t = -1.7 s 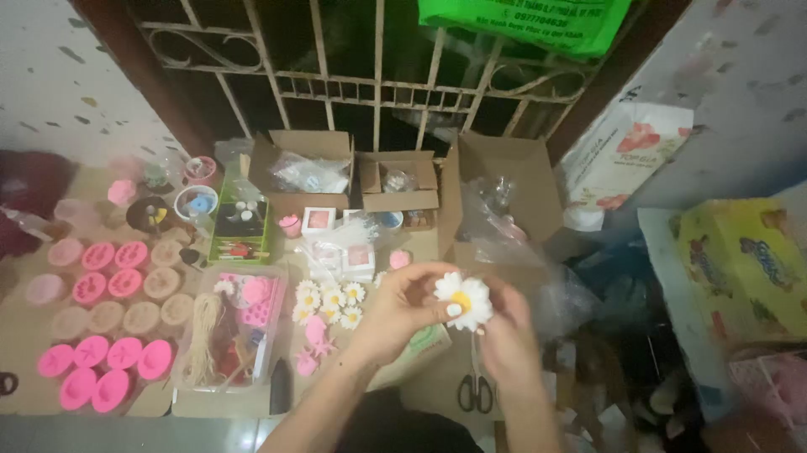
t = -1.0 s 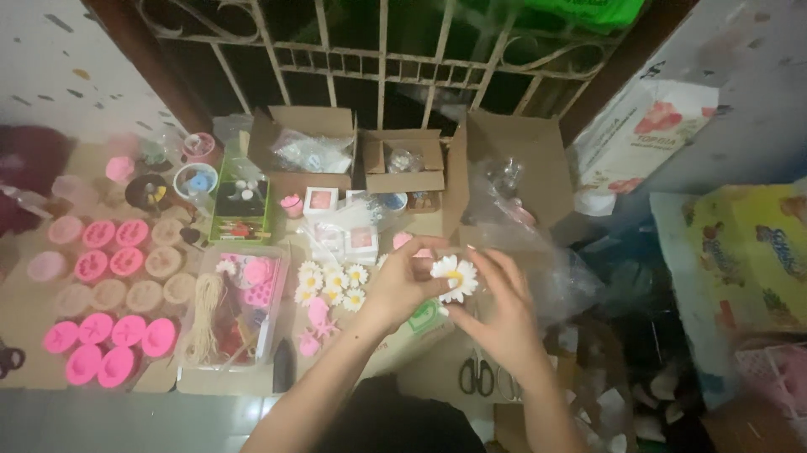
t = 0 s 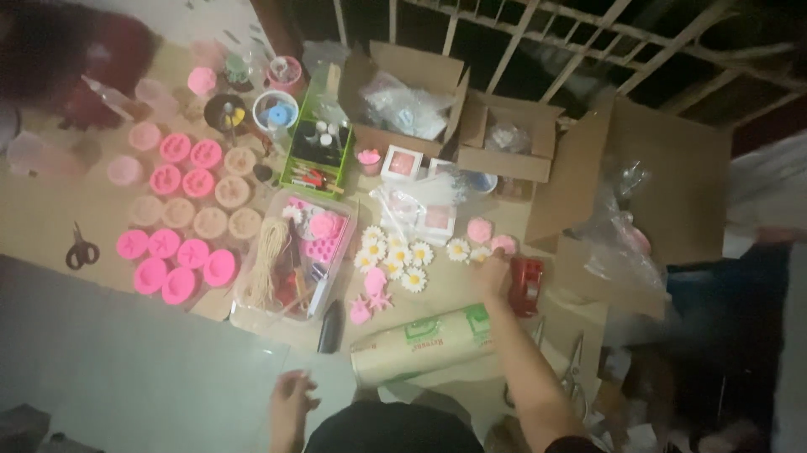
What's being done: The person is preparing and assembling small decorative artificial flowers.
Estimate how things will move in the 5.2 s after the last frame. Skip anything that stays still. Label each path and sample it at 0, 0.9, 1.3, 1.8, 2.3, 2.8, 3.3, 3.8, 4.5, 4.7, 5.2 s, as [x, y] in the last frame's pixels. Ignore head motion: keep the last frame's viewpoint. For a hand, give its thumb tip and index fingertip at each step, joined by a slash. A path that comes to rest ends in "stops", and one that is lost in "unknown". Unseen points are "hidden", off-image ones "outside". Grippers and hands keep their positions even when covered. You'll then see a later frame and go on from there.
roll of plastic wrap with green print: [429, 342] [451, 360] [456, 365] [452, 359] [447, 364] stops
left hand: [305, 375]/[306, 375] [381, 383]/[380, 365] [382, 377]/[376, 367] [382, 372]/[379, 356] [384, 371]/[381, 356] [382, 373]/[378, 357] [383, 371]/[379, 354] [381, 372]/[378, 356] [382, 367]/[378, 347] stops
right hand: [473, 260]/[494, 254] [525, 371]/[522, 362] [432, 363]/[427, 344] [416, 351]/[412, 348] [416, 353]/[411, 349] [440, 351]/[432, 340] [434, 352]/[428, 347] [429, 344]/[425, 338] [423, 359]/[420, 353] [416, 353]/[411, 346] [415, 346]/[415, 338]

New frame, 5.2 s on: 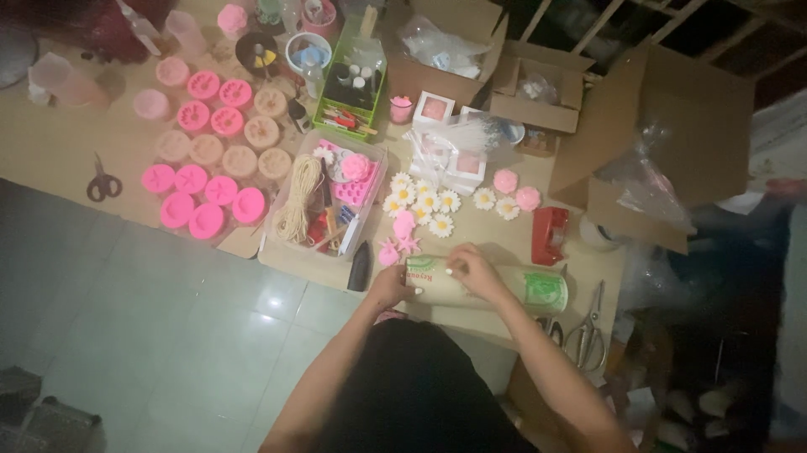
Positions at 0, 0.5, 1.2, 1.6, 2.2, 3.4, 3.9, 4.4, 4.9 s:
left hand: [417, 292]/[411, 278] [414, 295]/[407, 268] [430, 279]/[433, 271] [428, 307]/[435, 263] [431, 301]/[426, 256] [434, 304]/[425, 259] [431, 303]/[424, 258] [431, 295]/[436, 262] [430, 282]/[432, 275]

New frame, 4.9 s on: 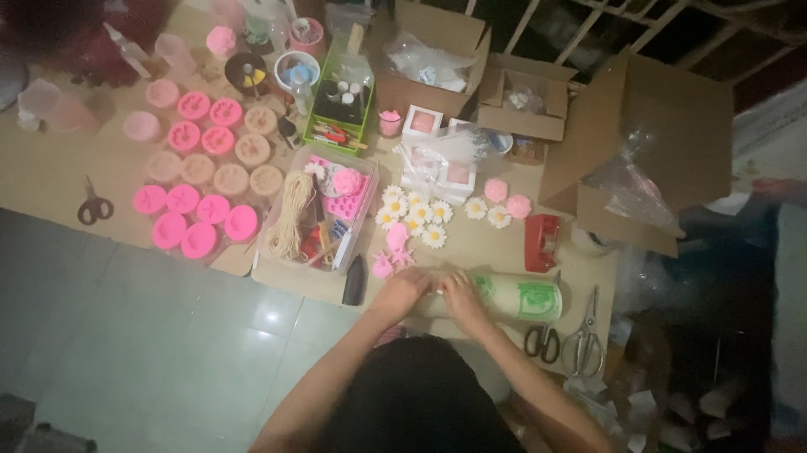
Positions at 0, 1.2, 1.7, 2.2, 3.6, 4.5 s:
white daisy flower with yellow center: [420, 211] [420, 211] [420, 211] [420, 211] [480, 247] [458, 271]
roll of plastic wrap with green print: [484, 296] [479, 284] [498, 311] [497, 315] [490, 312] [502, 309]
left hand: [425, 292]/[426, 286] [422, 301]/[424, 300] [455, 278]/[454, 277] [445, 289]/[450, 284] [439, 275]/[461, 284] [441, 248]/[457, 247]
right hand: [444, 289]/[444, 287] [530, 253]/[544, 251] [555, 294]/[551, 296] [438, 224]/[440, 204] [485, 252]/[485, 234] [466, 275]/[461, 240]

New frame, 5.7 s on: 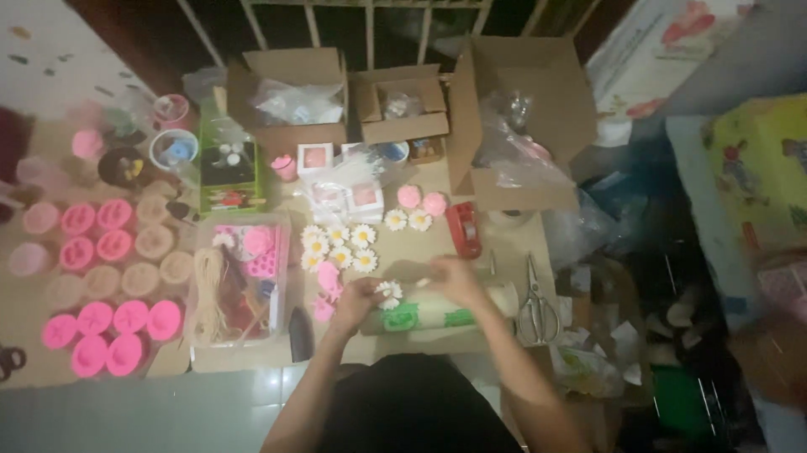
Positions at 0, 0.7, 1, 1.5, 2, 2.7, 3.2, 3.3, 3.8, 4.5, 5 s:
white daisy flower with yellow center: [388, 294] [386, 293] [388, 290] [388, 288] [386, 286] [389, 277] [394, 265] [394, 247] [436, 232] [477, 201] [494, 202]
large black-handled scissors: hidden [508, 342] [546, 321] [440, 356] [437, 335] [460, 314] [418, 322] [428, 325] [534, 313] [549, 319] [549, 319]
left hand: [385, 296]/[387, 286] [383, 289]/[385, 287] [385, 285]/[388, 283] [382, 284]/[385, 281] [383, 282]/[382, 276] [387, 275]/[385, 266] [391, 262]/[393, 254] [386, 247]/[385, 239] [423, 227]/[432, 220] [463, 195]/[474, 192] [476, 192]/[487, 194]
right hand: [427, 285]/[430, 268] [516, 343]/[520, 347] [546, 344]/[562, 356] [452, 344]/[433, 380] [446, 335]/[426, 357] [478, 333]/[486, 315] [433, 339]/[439, 316] [440, 343]/[447, 323] [529, 334]/[540, 335] [490, 237]/[491, 229] [495, 203]/[497, 194]

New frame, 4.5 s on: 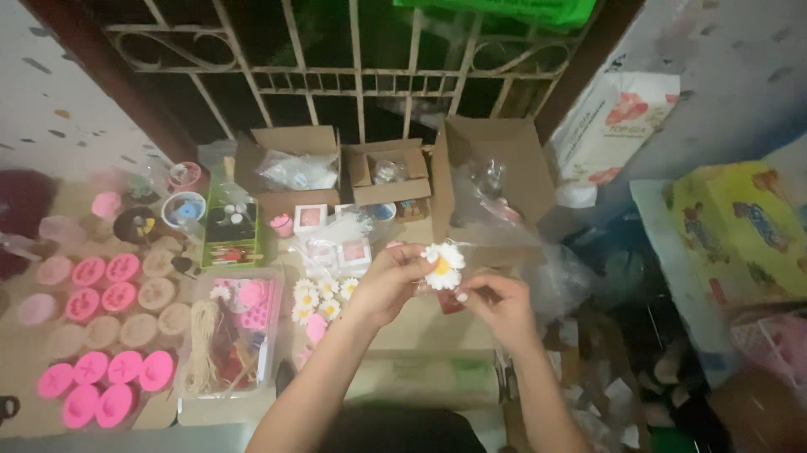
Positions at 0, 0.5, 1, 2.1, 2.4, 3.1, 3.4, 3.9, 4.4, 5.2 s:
white daisy flower with yellow center: [443, 266] [453, 267] [473, 279] [457, 302] [454, 287] [464, 293] [469, 299] [465, 299] [472, 281] [469, 276]
left hand: [432, 260]/[443, 256] [441, 258]/[452, 259] [464, 278]/[471, 281] [445, 296]/[451, 290] [450, 291]/[444, 278] [455, 297]/[458, 282] [460, 301]/[462, 281] [462, 303]/[465, 284] [471, 299]/[461, 251] [464, 289]/[460, 255]
right hand: [461, 297]/[462, 289] [466, 265]/[468, 256] [487, 263]/[488, 247] [478, 304]/[475, 284] [490, 293]/[487, 272] [487, 280]/[488, 270] [471, 279]/[439, 273] [472, 291]/[457, 283] [480, 294]/[476, 280] [484, 268]/[488, 263]

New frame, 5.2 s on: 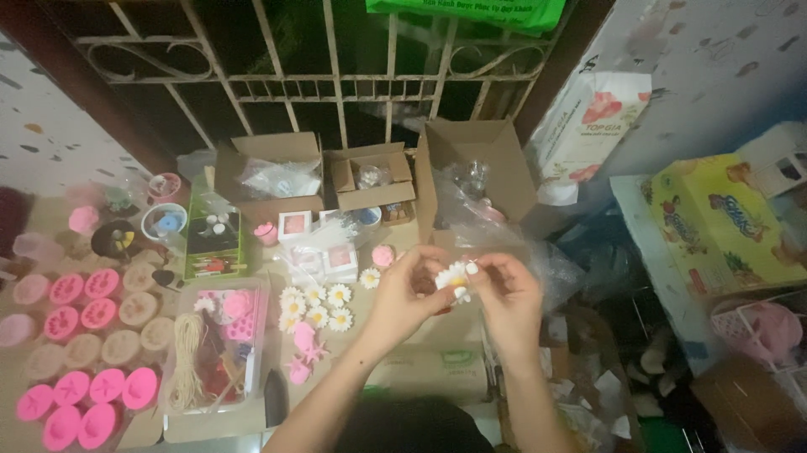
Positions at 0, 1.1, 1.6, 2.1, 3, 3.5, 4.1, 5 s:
white daisy flower with yellow center: [456, 279] [455, 305] [456, 309] [449, 310] [429, 281] [430, 289] [418, 283] [374, 269]
left hand: [452, 292]/[447, 259] [446, 309]/[449, 290] [448, 314]/[452, 292] [443, 316]/[456, 286] [426, 283]/[436, 267] [424, 290]/[440, 278] [417, 283]/[416, 271] [248, 415]/[257, 405]
right hand: [471, 271]/[474, 266] [482, 277]/[474, 272] [463, 296]/[458, 284] [454, 301]/[438, 296] [465, 295]/[463, 270] [459, 290]/[457, 276] [429, 312]/[437, 255] [372, 279]/[373, 256]

